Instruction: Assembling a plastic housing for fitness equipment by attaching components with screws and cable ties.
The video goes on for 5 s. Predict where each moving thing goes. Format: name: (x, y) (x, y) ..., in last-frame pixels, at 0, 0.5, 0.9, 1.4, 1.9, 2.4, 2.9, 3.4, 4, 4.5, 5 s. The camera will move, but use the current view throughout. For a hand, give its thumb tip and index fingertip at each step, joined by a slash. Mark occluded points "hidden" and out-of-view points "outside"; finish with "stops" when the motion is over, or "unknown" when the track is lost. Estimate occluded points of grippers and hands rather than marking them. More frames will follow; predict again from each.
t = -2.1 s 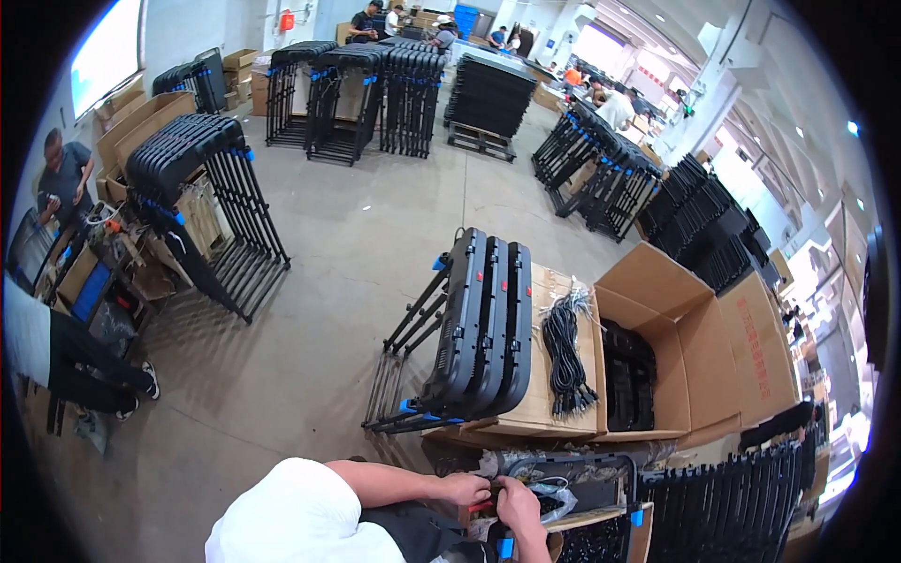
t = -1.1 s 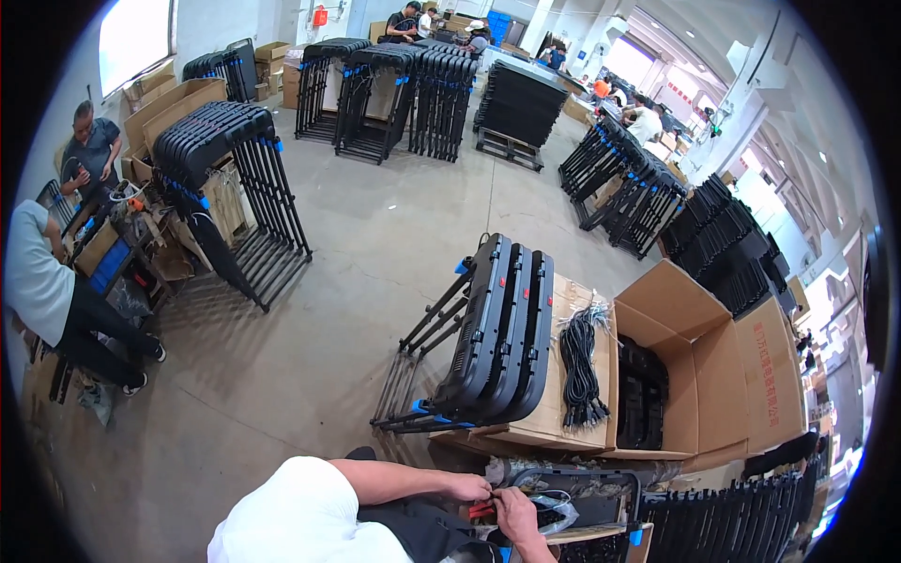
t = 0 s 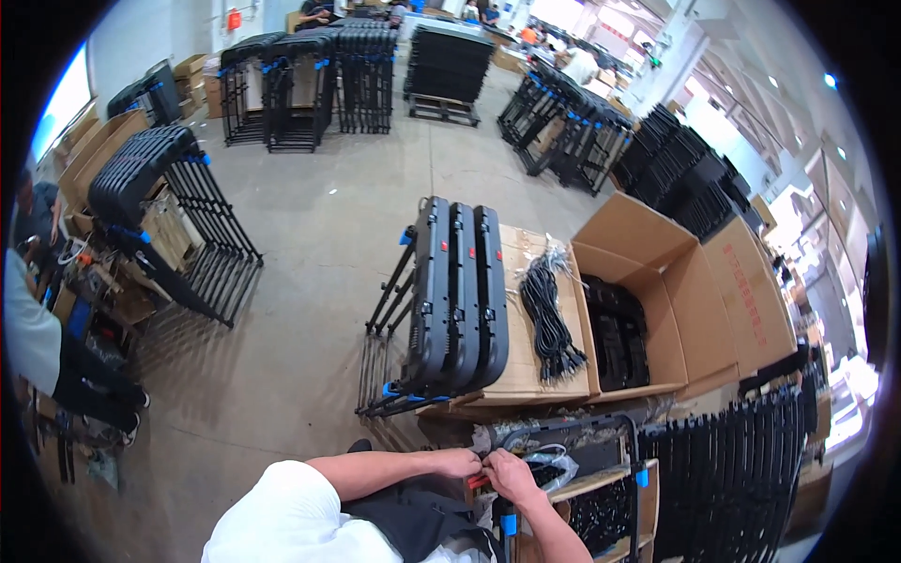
red-handled pliers: (477, 481) (477, 481) (475, 480) (472, 481) (454, 495) (459, 486) (461, 483) (468, 479) (479, 471) (465, 475) (459, 499)
black power cord: hidden hidden (469, 471) (463, 471) (466, 471) (442, 474) (438, 465) (460, 451) stops
left hand: (480, 468)/(475, 472) (475, 470)/(469, 482) (469, 469)/(463, 480) (470, 466)/(465, 477) (470, 468)/(463, 474) (469, 463)/(458, 471) (470, 461)/(468, 470) (514, 453)/(511, 447) (515, 470)/(509, 459) (517, 467)/(509, 455) (520, 475)/(512, 465)
right hand: (486, 470)/(488, 467) (482, 497)/(485, 491) (453, 482)/(474, 485) (452, 482)/(446, 488) (430, 505)/(459, 498) (426, 500)/(463, 490) (433, 485)/(464, 491) (440, 481)/(467, 491) (444, 463)/(477, 484) (437, 467)/(462, 463) (436, 492)/(440, 492)

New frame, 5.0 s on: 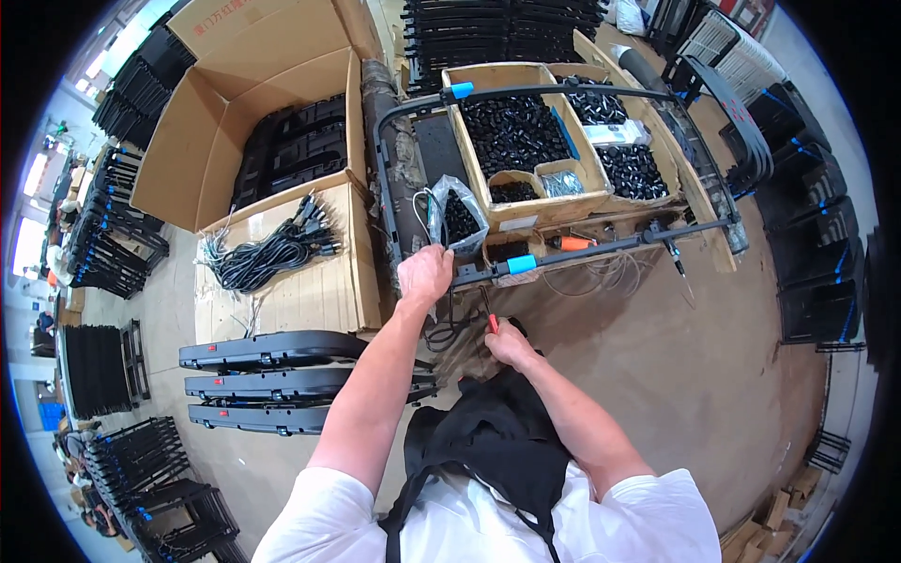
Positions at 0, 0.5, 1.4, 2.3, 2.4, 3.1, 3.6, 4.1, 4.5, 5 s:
red-handled pliers: (490, 315) (458, 289) stops
black vented plastic housing cover: hidden (246, 155) (246, 168) (314, 181) (357, 192) (410, 195) (408, 196) (397, 201) stops
left hand: (451, 253)/(440, 261) (438, 249)/(430, 248) (250, 225)/(248, 233) (217, 156)/(194, 136) (215, 165)/(183, 152) (419, 286)/(393, 277) (413, 285)/(390, 276) (512, 281)/(510, 278) (514, 265)/(508, 252) (507, 265)/(502, 268)
right hand: (488, 335)/(488, 328) (462, 310)/(460, 314) (569, 224)/(565, 231) (446, 192)/(433, 171) (447, 191)/(437, 179) (424, 200)/(431, 197) (426, 203)/(428, 206) (612, 252)/(611, 264) (582, 274)/(580, 283) (564, 249)/(557, 258)

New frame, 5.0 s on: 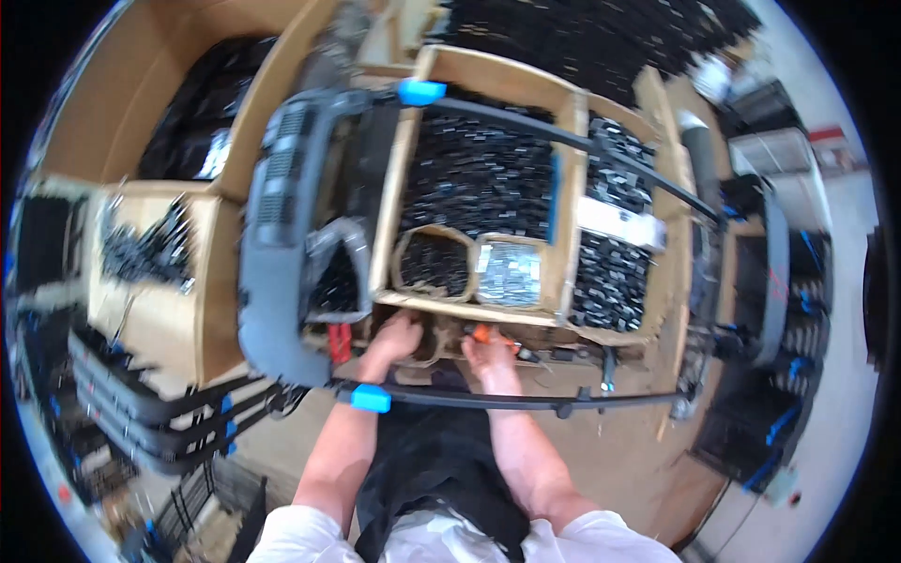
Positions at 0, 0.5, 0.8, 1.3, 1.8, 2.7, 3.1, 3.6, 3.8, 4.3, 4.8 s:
black vented plastic housing cover: (277, 232) (277, 232) (277, 232) (277, 232) (277, 232) (277, 232) (267, 250) (276, 252) (275, 252) (269, 251) (263, 262)
orange pneumatic screwdriver: (491, 336) (516, 360) (539, 419) (630, 504) (518, 474) (299, 367) (211, 225) (204, 188) (204, 194) (205, 207) (211, 192)
handful of small black screws: hidden hidden (394, 320) (372, 375) (350, 434) (308, 329) hidden hidden hidden hidden hidden
left hand: (408, 324)/(405, 319) (400, 313)/(406, 322) (395, 302)/(401, 307) (379, 320)/(386, 316) (333, 407)/(348, 414) (277, 300)/(294, 297) (254, 282)/(263, 268) (260, 260)/(255, 244) (264, 261)/(258, 242) (266, 259)/(261, 242) (234, 263)/(244, 254)
right hand: (489, 324)/(477, 329) (518, 344)/(511, 342) (522, 402)/(519, 393) (555, 479)/(599, 433) (476, 448)/(483, 394) (302, 365)/(278, 298) (214, 248)/(211, 184) (209, 216)/(211, 168) (211, 219)/(212, 174) (218, 232)/(209, 203) (208, 223)/(202, 169)

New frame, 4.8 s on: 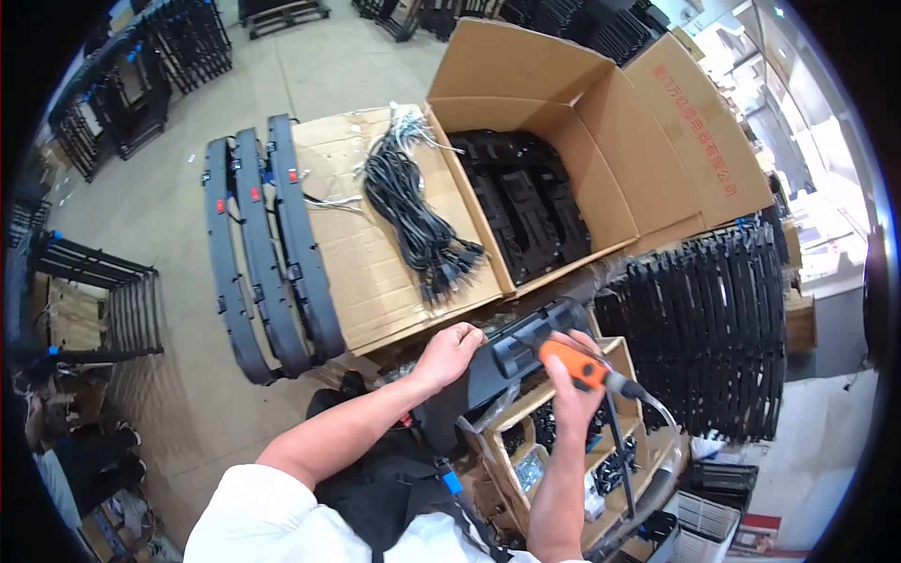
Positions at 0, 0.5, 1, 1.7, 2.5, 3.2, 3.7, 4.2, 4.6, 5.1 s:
orange pneumatic screwdriver: (576, 365) (572, 471) (529, 519) (498, 524) (502, 515) (472, 480) (478, 480) (494, 492) (487, 493) (482, 478)
handful of small black screws: hidden (459, 452) (439, 482) (426, 480) hidden hidden (402, 460) (407, 458) (413, 454) (421, 455)
left hand: (477, 340)/(481, 341) (472, 434)/(482, 434) (442, 462)/(449, 471) (435, 461)/(447, 467) (437, 432)/(458, 425) (441, 425)/(456, 415) (417, 441)/(425, 446) (413, 436)/(425, 442) (419, 432)/(429, 441) (422, 430)/(437, 442)
right hand: (550, 360)/(572, 335) (555, 471)/(578, 443) (509, 521)/(531, 495) (475, 522)/(499, 499) (476, 508)/(506, 488) (449, 479)/(463, 458) (452, 476)/(463, 458) (466, 491)/(489, 464) (458, 492)/(480, 465) (453, 474)/(476, 448)

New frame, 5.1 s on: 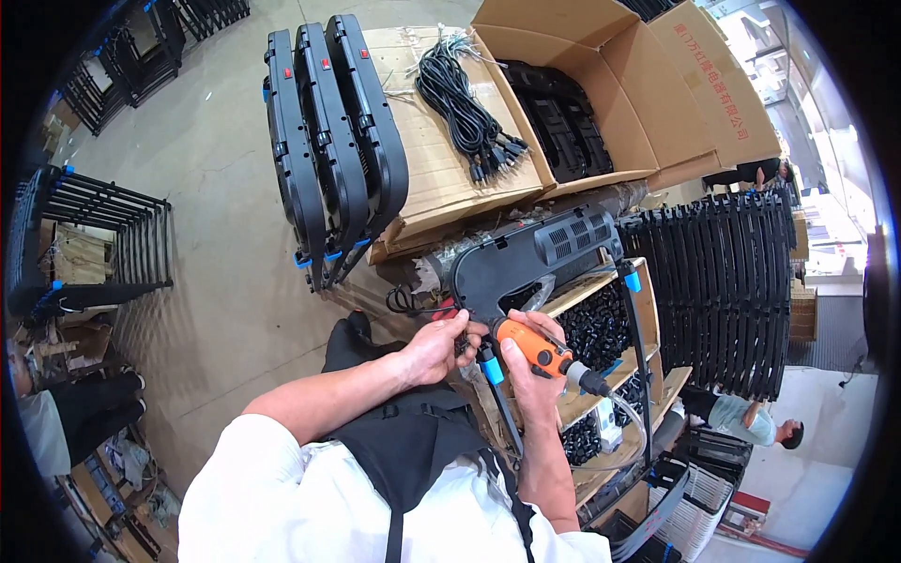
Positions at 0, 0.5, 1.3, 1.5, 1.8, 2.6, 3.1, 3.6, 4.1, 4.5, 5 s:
orange pneumatic screwdriver: (536, 349) (511, 324) (542, 321) (549, 315) (559, 318) (539, 258) (539, 254) (559, 292) (567, 295) (618, 302) (688, 293)
handful of small black screws: (462, 343) (460, 331) (457, 311) (466, 302) (476, 307) (477, 322) (468, 307) (458, 290) (482, 288) (533, 295) (537, 307)
left hand: (465, 315)/(479, 330) (471, 336)/(474, 349) (464, 286)/(472, 299) (473, 278)/(483, 285) (484, 276)/(493, 288) (484, 295)/(498, 311) (489, 295)/(499, 309) (467, 260)/(478, 274) (491, 263)/(504, 270) (536, 267)/(550, 280) (537, 304)/(539, 316)
right hand: (507, 345)/(531, 316) (484, 322)/(496, 299) (513, 321)/(537, 288) (525, 314)/(548, 283) (529, 312)/(554, 281) (510, 257)/(521, 235) (515, 256)/(523, 234) (534, 289)/(559, 259) (555, 285)/(560, 265) (599, 296)/(622, 275) (675, 284)/(686, 273)

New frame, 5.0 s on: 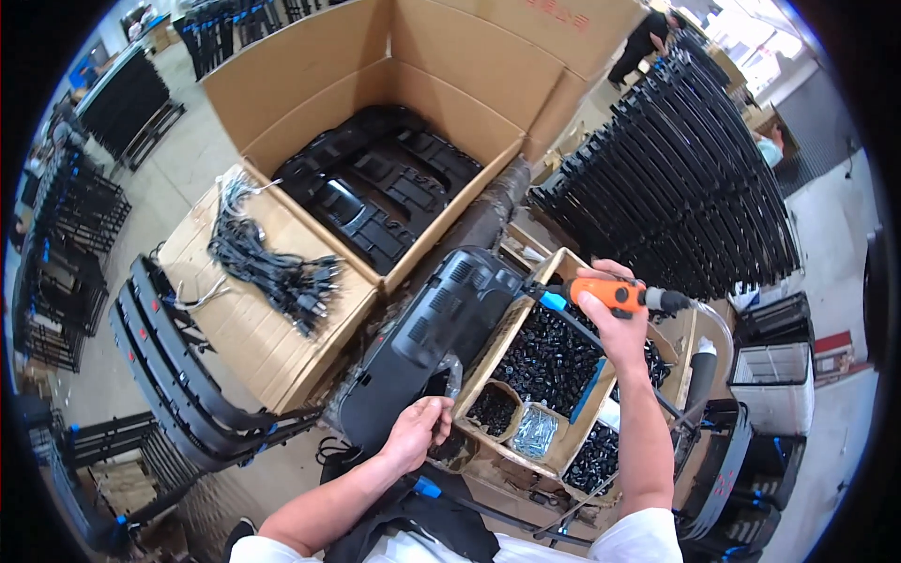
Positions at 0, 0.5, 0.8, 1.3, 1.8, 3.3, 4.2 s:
orange pneumatic screwdriver: (608, 294) (578, 271) (565, 260) (560, 264) (575, 266) (531, 235) (532, 257)
handful of small black screws: (436, 411) (450, 413) (451, 397) (480, 373) (498, 318) hidden (474, 299)
left hand: (439, 402)/(452, 408) (458, 391)/(464, 393) (459, 376)/(466, 376) (484, 346)/(492, 351) (493, 293)/(505, 298) (489, 308)/(496, 308) (462, 274)/(476, 274)
right hand: (583, 298)/(596, 267) (556, 277)/(565, 250) (548, 271)/(550, 247) (540, 277)/(543, 258) (550, 277)/(555, 246) (510, 249)/(514, 232) (507, 271)/(510, 234)

